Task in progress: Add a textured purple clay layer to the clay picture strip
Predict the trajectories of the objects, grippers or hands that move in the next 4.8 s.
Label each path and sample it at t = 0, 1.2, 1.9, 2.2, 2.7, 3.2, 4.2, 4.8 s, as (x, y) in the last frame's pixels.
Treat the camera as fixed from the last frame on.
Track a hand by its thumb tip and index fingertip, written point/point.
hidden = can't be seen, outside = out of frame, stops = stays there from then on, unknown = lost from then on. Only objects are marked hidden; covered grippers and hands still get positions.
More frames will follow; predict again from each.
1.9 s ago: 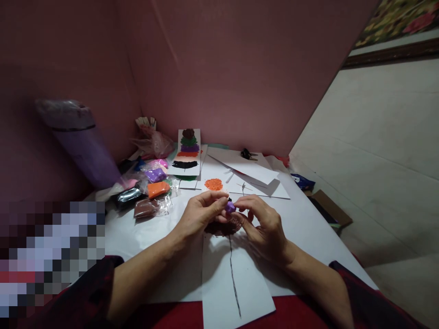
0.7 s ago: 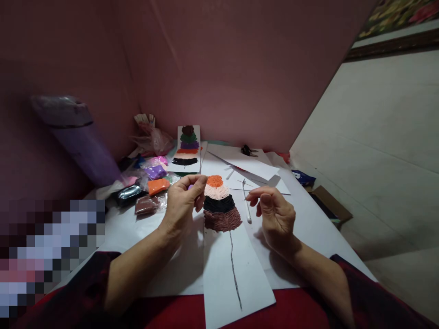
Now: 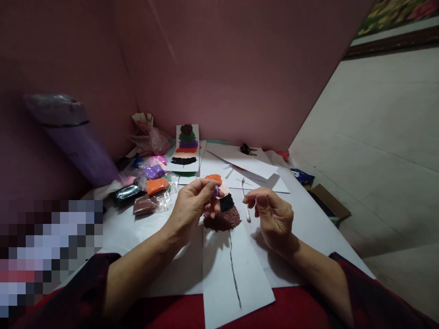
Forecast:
purple clay lump: (216, 191) (220, 194) (227, 203) (232, 204) (227, 203) (227, 204) (225, 207) (224, 210)
left hand: (221, 183)/(221, 186) (226, 190)/(228, 187) (236, 205)/(230, 195) (235, 201)/(229, 201) (238, 202)/(232, 204) (240, 200)/(232, 205) (241, 207)/(232, 207) (238, 214)/(231, 213)
right hand: (259, 197)/(246, 202) (246, 203)/(241, 204) (241, 206)/(236, 203) (234, 213)/(230, 201) (234, 211)/(231, 208) (234, 211)/(231, 208) (234, 212)/(231, 212) (236, 211)/(231, 213)

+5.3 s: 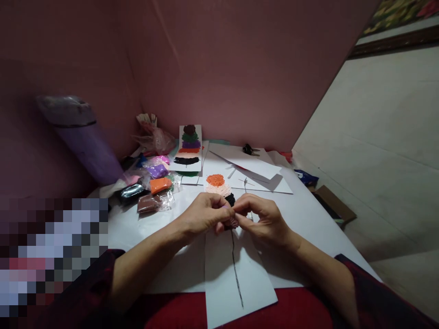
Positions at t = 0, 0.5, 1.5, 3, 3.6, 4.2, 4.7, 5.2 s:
left hand: (240, 214)/(232, 218) (233, 191)/(234, 207) (233, 191)/(235, 199) (238, 205)/(234, 197) (238, 208)/(230, 198) (239, 204)/(233, 202) (237, 205)/(230, 203) (236, 199)/(229, 201)
right hand: (234, 215)/(234, 217) (240, 198)/(240, 202) (245, 190)/(242, 198) (236, 208)/(237, 207) (236, 207)/(231, 204) (236, 209)/(234, 208) (236, 208)/(237, 209) (237, 209)/(232, 205)

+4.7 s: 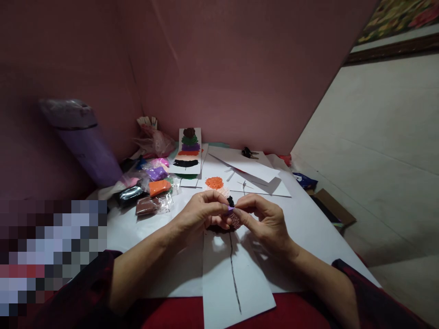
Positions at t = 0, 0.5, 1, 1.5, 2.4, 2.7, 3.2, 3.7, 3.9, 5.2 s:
purple clay lump: (230, 210) (230, 209) (226, 212) (227, 205) (223, 205) (221, 205) (221, 203) hidden hidden hidden
left hand: (235, 207)/(228, 205) (234, 201)/(227, 203) (234, 210)/(226, 206) (233, 202)/(232, 201) (235, 201)/(229, 206) (230, 195)/(232, 201) (229, 190)/(231, 198) (232, 201)/(230, 199) (229, 201)/(229, 196) unknown
right hand: (234, 211)/(235, 212) (236, 212)/(230, 208) (233, 214)/(231, 217) (238, 202)/(238, 200) (246, 191)/(245, 199) (241, 193)/(240, 197) (247, 189)/(243, 198) (247, 188)/(239, 198) (238, 198)/(235, 196) (242, 196)/(237, 197)

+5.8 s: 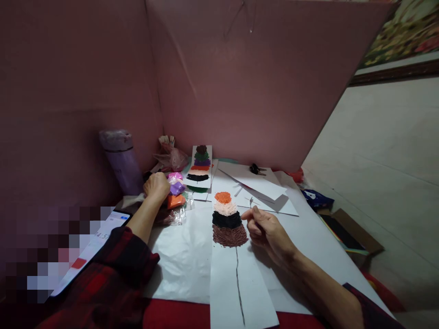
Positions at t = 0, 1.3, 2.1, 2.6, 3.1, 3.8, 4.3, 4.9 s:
plastic bag of purple clay: (177, 188) (190, 165) (242, 214) (242, 215) (234, 208) (245, 217) (246, 221) (243, 221)
left hand: (169, 180)/(166, 180) (184, 166)/(183, 170) (235, 211)/(236, 216) (237, 214)/(236, 217) (243, 227)/(235, 231) (238, 226)/(239, 238) (237, 220)/(238, 223) (237, 222)/(240, 229)
right hand: (251, 205)/(244, 219) (248, 209)/(245, 222) (243, 217)/(241, 218) (247, 220)/(245, 214) (242, 225)/(242, 233) (249, 229)/(254, 242) (249, 225)/(251, 237) (250, 232)/(243, 224)

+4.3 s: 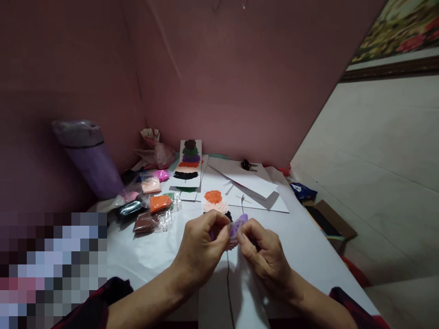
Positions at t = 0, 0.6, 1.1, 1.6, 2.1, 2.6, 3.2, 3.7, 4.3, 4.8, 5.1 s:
plastic bag of purple clay: (237, 228) (234, 228) (235, 228) (233, 228) (233, 229) (235, 231) (232, 230) (233, 231) (233, 230) (233, 230) (239, 237)
left hand: (228, 226)/(229, 230) (228, 228)/(231, 236) (231, 228)/(233, 236) (229, 227)/(231, 234) (228, 227)/(230, 234) (229, 230)/(231, 237) (225, 233)/(228, 239) (230, 228)/(231, 236) (229, 226)/(230, 235) (228, 224)/(226, 231) (231, 223)/(229, 228)
right hand: (241, 232)/(244, 245) (242, 241)/(234, 233) (241, 240)/(232, 237) (240, 242)/(233, 242) (238, 240)/(233, 236) (233, 242)/(238, 233) (233, 243)/(233, 232) (236, 236)/(234, 231) (244, 241)/(232, 232) (248, 242)/(238, 241) (248, 231)/(240, 221)

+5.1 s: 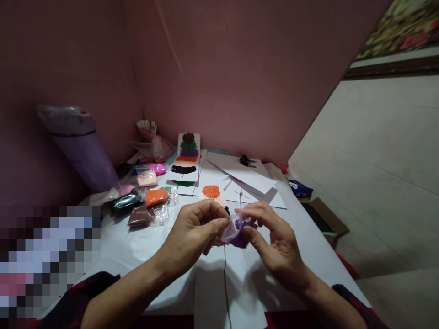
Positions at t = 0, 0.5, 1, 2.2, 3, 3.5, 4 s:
plastic bag of purple clay: (237, 232) (236, 233) (234, 235) (236, 243) (234, 247) (235, 250) (237, 253)
left hand: (230, 217)/(228, 223) (233, 228)/(236, 224) (230, 227)/(235, 232) (234, 225)/(229, 228) (237, 228)/(226, 231) (236, 234)/(227, 234) (238, 235)/(232, 237)
right hand: (247, 227)/(240, 215) (242, 224)/(239, 223) (241, 228)/(236, 228) (239, 226)/(239, 229) (236, 227)/(238, 230) (237, 223)/(242, 236) (237, 223)/(242, 236)

